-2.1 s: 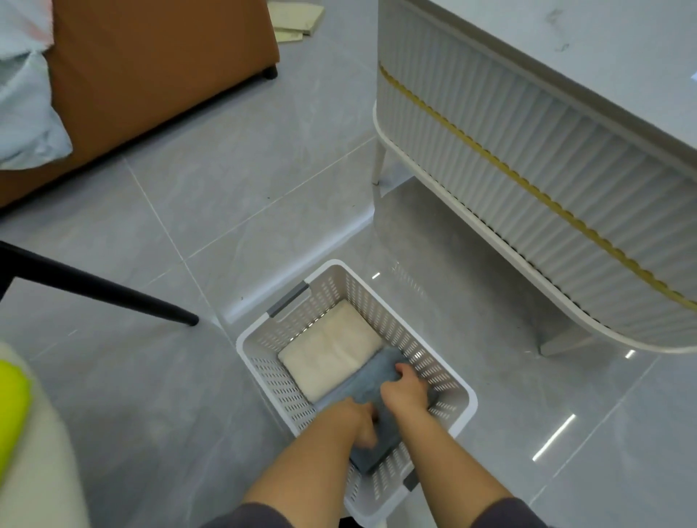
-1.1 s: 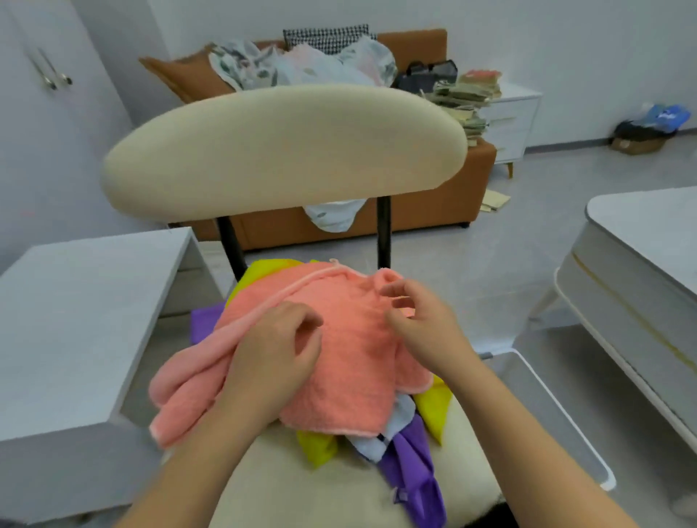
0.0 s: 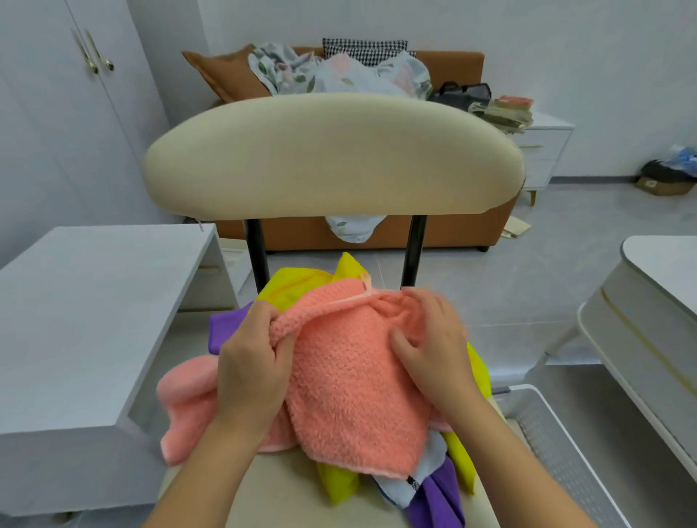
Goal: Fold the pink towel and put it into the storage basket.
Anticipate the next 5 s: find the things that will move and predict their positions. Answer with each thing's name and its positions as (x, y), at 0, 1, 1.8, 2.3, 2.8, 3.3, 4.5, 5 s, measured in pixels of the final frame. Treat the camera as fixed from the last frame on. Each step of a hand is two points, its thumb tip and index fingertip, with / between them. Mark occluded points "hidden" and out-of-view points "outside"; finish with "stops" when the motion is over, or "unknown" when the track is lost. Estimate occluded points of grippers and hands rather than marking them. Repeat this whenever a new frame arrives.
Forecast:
pink towel: (338, 376) (340, 199) (402, 352) (451, 295) (424, 378) (417, 378) (443, 304) (585, 104)
left hand: (291, 319)/(282, 327) outside (326, 212)/(314, 326) (354, 175)/(357, 193) outside (419, 33)/outside unknown
right hand: (394, 331)/(397, 293) outside outside unknown

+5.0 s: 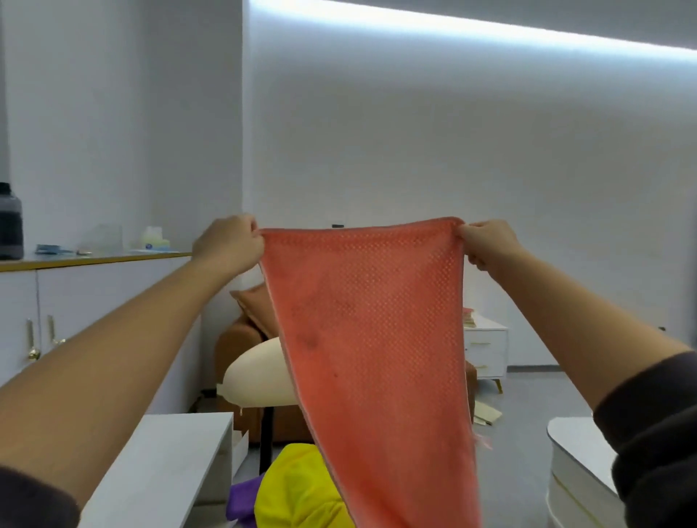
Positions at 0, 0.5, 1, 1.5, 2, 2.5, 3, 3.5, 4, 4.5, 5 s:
pink towel: (376, 376) (370, 322) (335, 302) (351, 347) (346, 432) (341, 511) outside stops
left hand: (255, 233)/(255, 241) (241, 133)/(257, 127) (273, 135)/(259, 78) (287, 229)/(284, 200) (266, 310)/(280, 309) (246, 502)/(255, 513) outside outside outside outside outside
right hand: (460, 233)/(457, 248) (473, 153)/(452, 159) (467, 129)/(445, 127) (434, 221)/(420, 217) (433, 318)/(419, 317) (441, 513)/(424, 507) outside outside outside outside outside

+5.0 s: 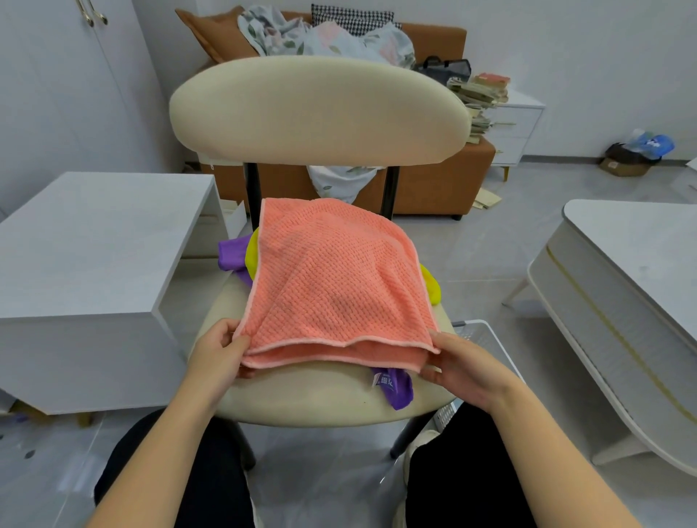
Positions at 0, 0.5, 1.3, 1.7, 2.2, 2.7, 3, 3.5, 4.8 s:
pink towel: (338, 283) (338, 287) (355, 185) (351, 141) (354, 97) (368, 112) (364, 105) (349, 187) (355, 87)
left hand: (246, 334)/(255, 334) (251, 336)/(263, 343) (225, 152)/(232, 137) (213, 53)/(225, 41) outside outside outside (216, 17)/(210, 35) outside
right hand: (425, 336)/(404, 335) (435, 334)/(420, 338) (473, 176)/(469, 143) (482, 109)/(471, 62) outside outside outside (478, 15)/(466, 33) outside

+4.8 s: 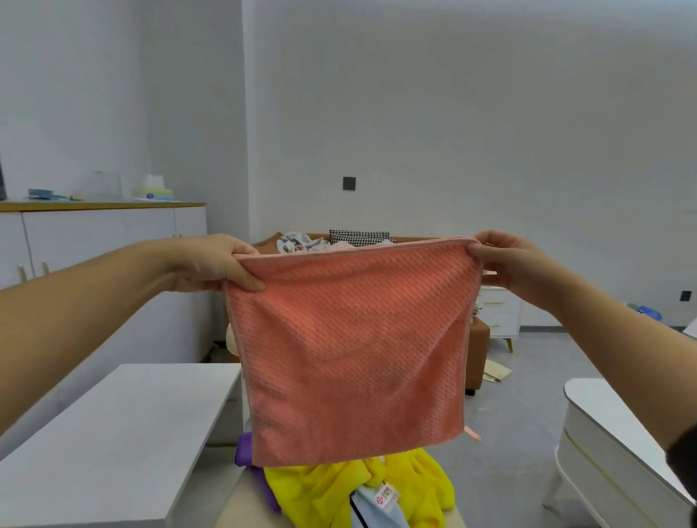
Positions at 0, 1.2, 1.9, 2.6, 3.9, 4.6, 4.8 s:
pink towel: (354, 351) (354, 345) (356, 482) (348, 479) (351, 475) (349, 452) (352, 456)
left hand: (276, 301)/(267, 286) (252, 279)/(263, 280) (255, 442)/(268, 443) (279, 432)/(283, 447) (287, 422)/(293, 419) (265, 425)/(271, 413) (264, 424)/(273, 391)
right hand: (471, 252)/(464, 253) (461, 294)/(462, 301) (447, 435)/(441, 443) (414, 445)/(415, 454) (413, 430)/(411, 425) (446, 421)/(444, 407) (459, 415)/(459, 414)

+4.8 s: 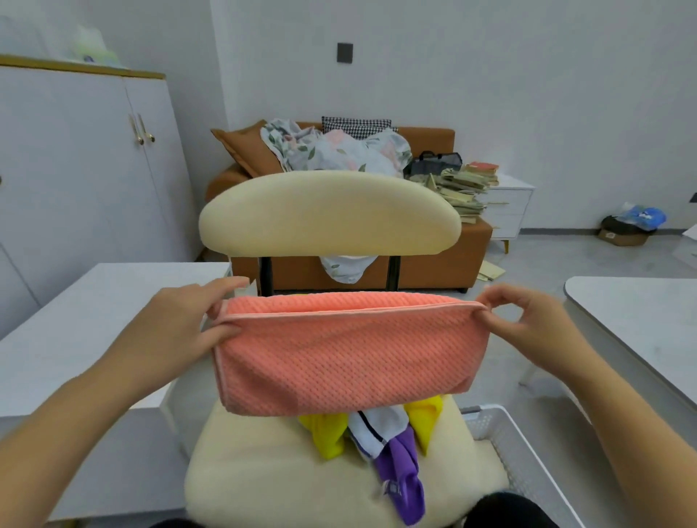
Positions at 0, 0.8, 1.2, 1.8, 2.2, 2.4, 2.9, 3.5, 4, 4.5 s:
pink towel: (348, 355) (353, 370) (346, 353) (344, 361) (339, 352) (341, 361) (338, 360) (338, 365) stops
left hand: (244, 323)/(252, 287) (253, 320)/(267, 310) (242, 296)/(244, 305) (261, 337)/(263, 348) (237, 322)/(237, 341) (266, 341)/(270, 354) (232, 339)/(234, 360) (244, 403)/(248, 399) (239, 415)/(230, 396) (228, 402)/(232, 399)
right hand: (472, 313)/(473, 312) (486, 300)/(477, 304) (451, 299)/(448, 298) (414, 333)/(415, 342) (429, 322)/(429, 336) (420, 341)/(413, 361) (440, 336)/(435, 346) (438, 388)/(441, 392) (440, 407)/(439, 397) (445, 392)/(449, 392)

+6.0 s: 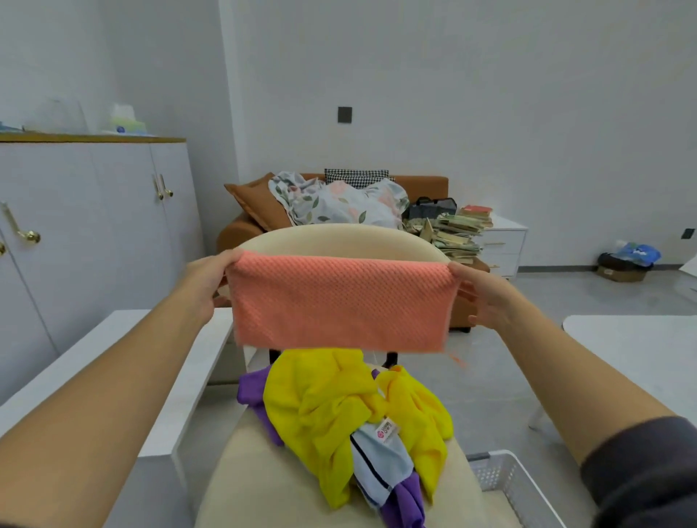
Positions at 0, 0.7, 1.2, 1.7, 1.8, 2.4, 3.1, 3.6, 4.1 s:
pink towel: (343, 303) (340, 400) (338, 399) (348, 437) (347, 436) (343, 430) (344, 428) (345, 428) (342, 410)
left hand: (246, 251)/(240, 257) (261, 417)/(262, 425) (268, 389)/(265, 402) (276, 401)/(284, 420) (278, 387)/(291, 399) (253, 401)/(259, 390) (269, 413)/(281, 394) (268, 421)/(279, 411) (249, 377)/(262, 372)
right hand: (443, 264)/(446, 276) (420, 407)/(426, 425) (413, 398)/(413, 406) (414, 401)/(414, 414) (413, 386)/(411, 406) (424, 402)/(434, 396) (419, 393)/(400, 372) (415, 398)/(395, 387) (424, 364)/(423, 357)

